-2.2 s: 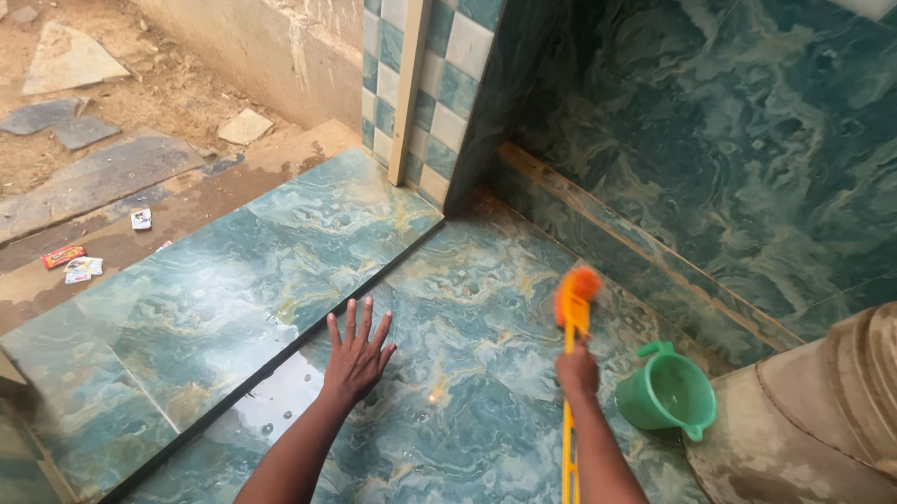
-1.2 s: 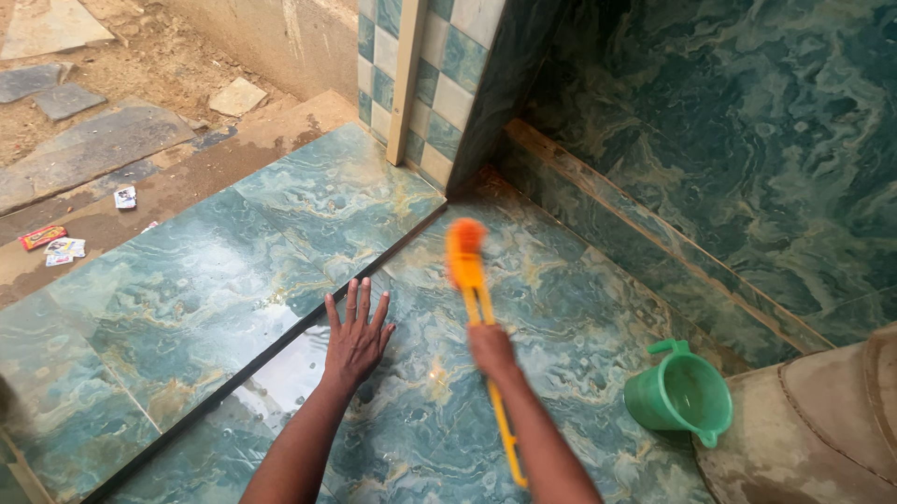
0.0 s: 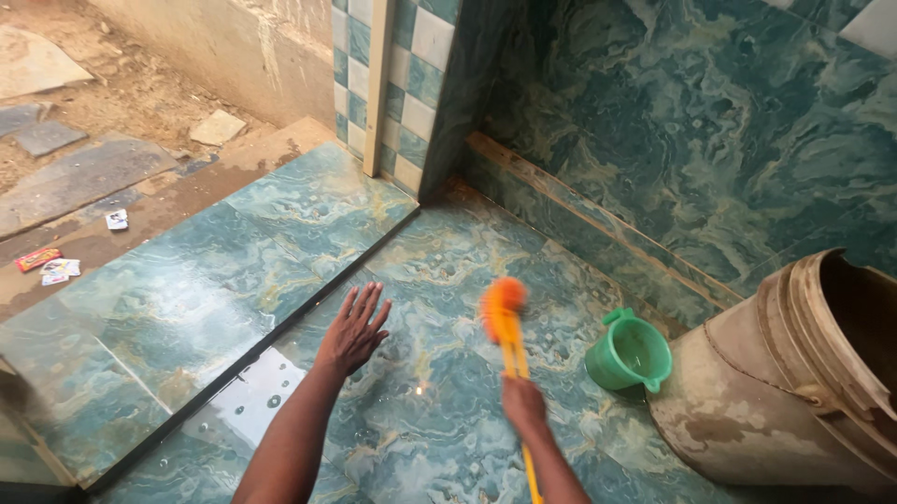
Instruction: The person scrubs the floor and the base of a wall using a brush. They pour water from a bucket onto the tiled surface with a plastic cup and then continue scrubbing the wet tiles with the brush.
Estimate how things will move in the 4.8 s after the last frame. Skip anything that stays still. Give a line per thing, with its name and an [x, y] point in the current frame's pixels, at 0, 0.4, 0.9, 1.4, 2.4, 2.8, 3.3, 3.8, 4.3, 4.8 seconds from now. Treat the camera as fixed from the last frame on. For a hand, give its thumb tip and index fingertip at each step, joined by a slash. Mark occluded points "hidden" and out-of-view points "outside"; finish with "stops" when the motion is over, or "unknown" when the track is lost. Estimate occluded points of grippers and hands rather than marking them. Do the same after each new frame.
orange long-handled scrub brush: [514, 356] [460, 367] [539, 373] [425, 384] [490, 331] [488, 324] [546, 307] [405, 323] [527, 338] [423, 373]
left hand: [388, 332]/[386, 298] [352, 324]/[347, 291] [371, 336]/[371, 303] [388, 340]/[387, 307] [370, 347]/[366, 314] [349, 341]/[343, 309] [357, 343]/[354, 311] [338, 335]/[328, 300] [331, 339]/[318, 301] [361, 348]/[348, 312]
right hand: [505, 371]/[511, 389] [458, 395]/[460, 408] [530, 394]/[535, 405] [435, 421]/[444, 428] [491, 356]/[502, 332] [492, 358]/[501, 325] [543, 337]/[556, 305] [422, 359]/[419, 322] [526, 374]/[536, 335] [447, 417]/[439, 374]

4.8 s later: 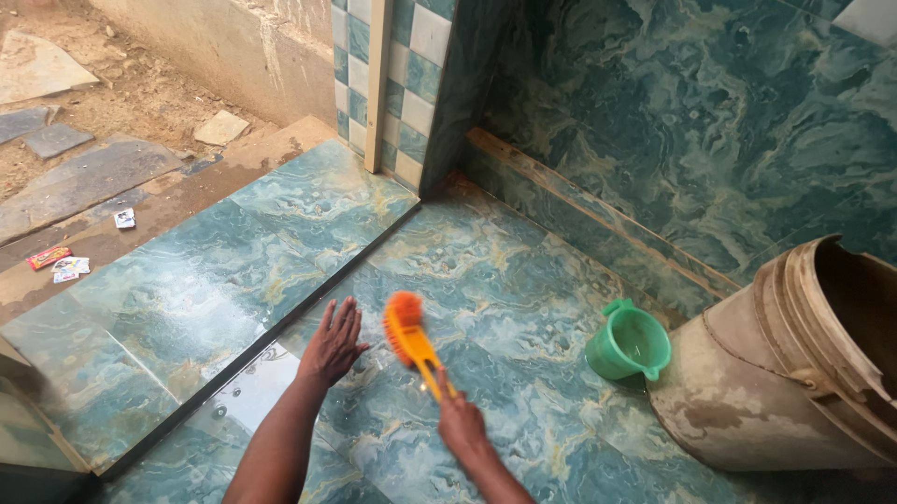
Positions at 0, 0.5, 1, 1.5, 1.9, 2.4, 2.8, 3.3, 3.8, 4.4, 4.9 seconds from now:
orange long-handled scrub brush: [430, 370] [529, 366] [501, 369] [437, 391] [498, 340] [342, 397] [435, 300] [288, 437] [509, 351] [491, 385] [520, 386]
left hand: [369, 344]/[357, 309] [370, 350]/[361, 312] [381, 349]/[370, 313] [328, 351]/[316, 314] [301, 355]/[287, 316] [253, 356]/[232, 318] [231, 370]/[207, 332] [191, 327]/[194, 293] [315, 328]/[323, 293] [405, 336]/[403, 299] [408, 334]/[407, 299]
right hand: [454, 413]/[447, 370] [532, 405]/[543, 367] [515, 409]/[515, 367] [463, 433]/[453, 390] [511, 376]/[509, 336] [385, 422]/[356, 386] [444, 328]/[443, 291] [336, 464]/[305, 422] [511, 390]/[518, 352] [504, 425]/[505, 382] [521, 434]/[533, 388]

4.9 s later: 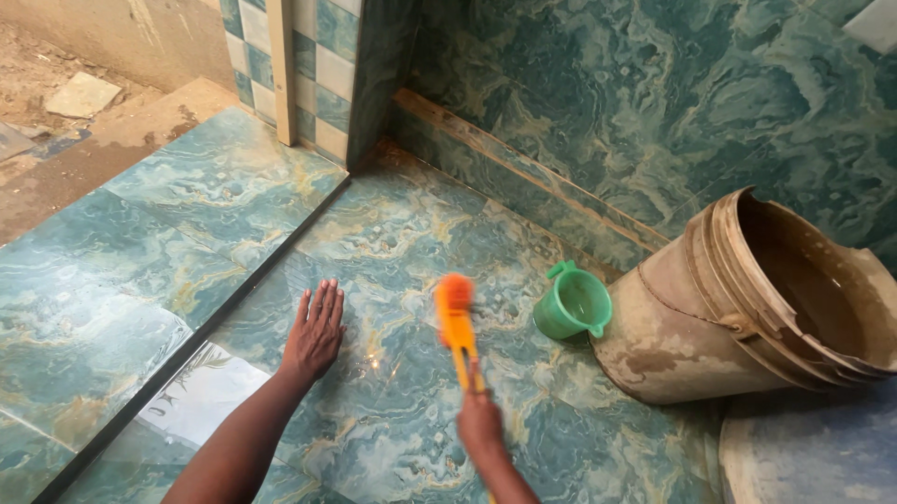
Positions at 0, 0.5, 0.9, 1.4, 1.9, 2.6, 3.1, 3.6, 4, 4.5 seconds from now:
orange long-handled scrub brush: [467, 358] [524, 379] [476, 394] [605, 451] [536, 422] [624, 483] [683, 502] [677, 444] [667, 456] [542, 424]
left hand: [344, 325]/[338, 288] [387, 309]/[377, 276] [421, 306]/[407, 276] [480, 315]/[479, 279] [550, 367]/[547, 328] [572, 446]/[566, 401] [595, 474]/[589, 427] [576, 475]/[571, 426] [510, 436]/[500, 394] [414, 407]/[401, 364]
right hand: [473, 404]/[479, 358] [528, 428]/[539, 383] [485, 447]/[491, 396] [597, 498]/[616, 462] [538, 467]/[550, 425] outside/[640, 486] outside [664, 465]/[688, 443] [656, 484]/[679, 455] [532, 469]/[553, 431]

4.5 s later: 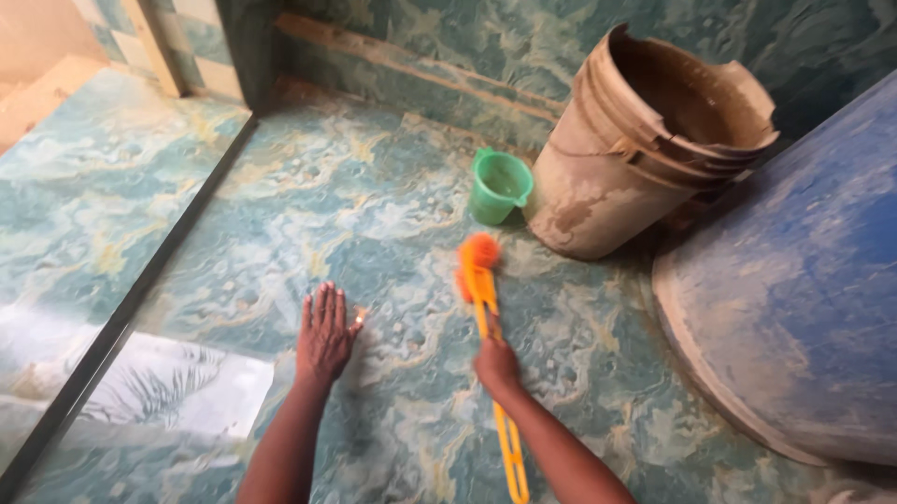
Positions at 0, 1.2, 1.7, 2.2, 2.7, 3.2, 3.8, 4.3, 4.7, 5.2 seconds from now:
orange long-handled scrub brush: [488, 316] [400, 368] [531, 387] [516, 396] [562, 447] [635, 452] [580, 445] outside [494, 445] [606, 455]
left hand: [360, 322]/[338, 288] [312, 323]/[297, 288] [393, 323]/[378, 288] [459, 330]/[447, 293] [483, 348]/[474, 309] [530, 399]/[522, 356] [550, 420]/[541, 375] [523, 417]/[515, 371] [492, 398]/[475, 356] [429, 403]/[407, 361]
right hand: [486, 356]/[499, 319] [406, 410]/[414, 368] [517, 419]/[528, 407] [513, 442]/[527, 404] [551, 486]/[552, 487] [623, 488]/[646, 458] [578, 497]/[599, 454] outside [499, 493]/[518, 449] [588, 499]/[619, 460]

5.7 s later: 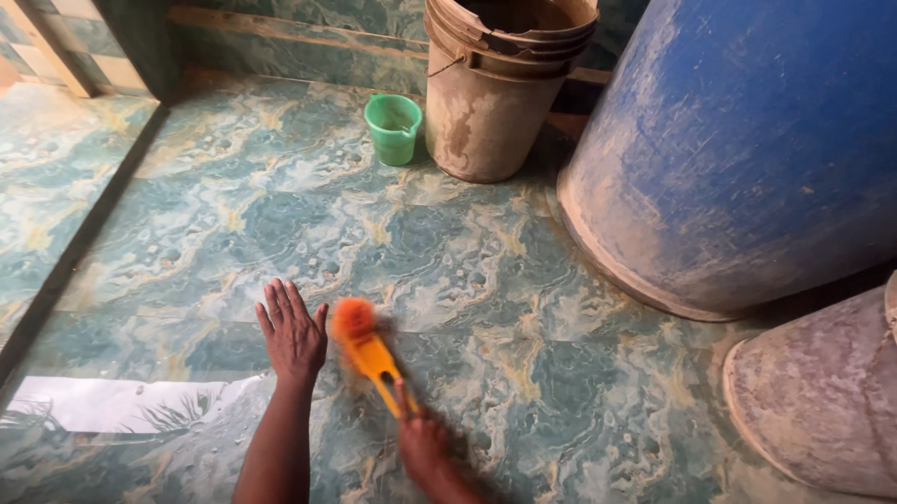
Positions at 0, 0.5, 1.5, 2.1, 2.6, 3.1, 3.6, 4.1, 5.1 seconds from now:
orange long-handled scrub brush: [391, 385] [555, 381] [421, 344] [462, 322] [279, 373] [392, 297] [239, 374] [272, 301] [157, 342]
left hand: [326, 305]/[289, 282] [361, 327]/[332, 299] [230, 286]/[191, 252] [180, 254]/[134, 223] [217, 221]/[174, 190] [109, 267]/[57, 235] [87, 312]/[43, 277] [28, 326]/outside [14, 282]/outside
right hand: [413, 423]/[407, 380] [550, 434]/[571, 390] [433, 377]/[431, 340] [462, 356]/[471, 319] [312, 409]/[290, 366] [409, 329]/[402, 290] [289, 382]/[246, 363] [295, 319]/[281, 293] [193, 366]/[166, 327]

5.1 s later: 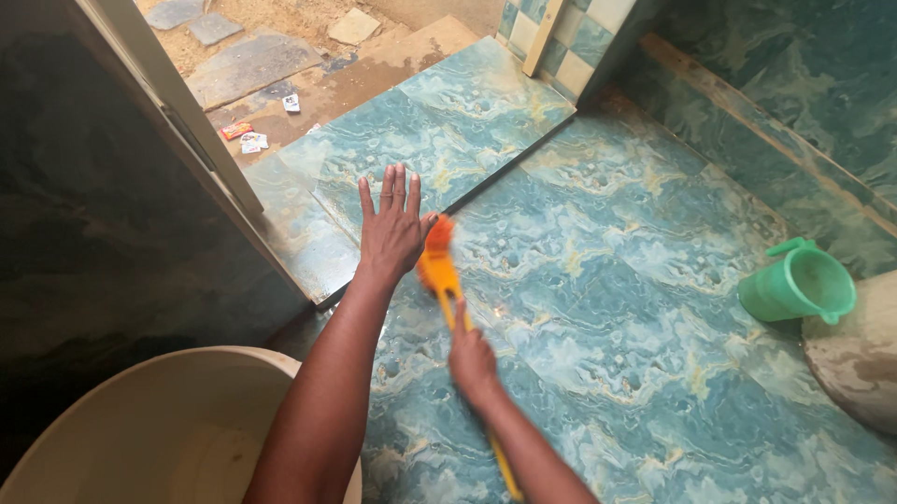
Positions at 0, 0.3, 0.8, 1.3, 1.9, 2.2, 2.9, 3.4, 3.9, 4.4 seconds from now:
orange long-handled scrub brush: [453, 305] [386, 372] [541, 287] [508, 329] [503, 321] [583, 290] [436, 334] [661, 348] [510, 324] [716, 341]
left hand: [434, 216]/[414, 175] [429, 215]/[408, 174] [433, 223]/[415, 185] [438, 230]/[423, 192] [459, 252]/[452, 209] [451, 250]/[458, 201] [407, 234]/[424, 193] [442, 259]/[440, 216] [490, 296]/[491, 256] [505, 298]/[507, 257]
right hand: [462, 344]/[468, 299] [426, 407]/[398, 357] [543, 324]/[553, 283] [531, 365]/[531, 321] [521, 370]/[524, 322] [587, 324]/[602, 288] [471, 369]/[459, 325] [654, 384]/[677, 350] [541, 363]/[532, 320] [719, 372]/[740, 340]

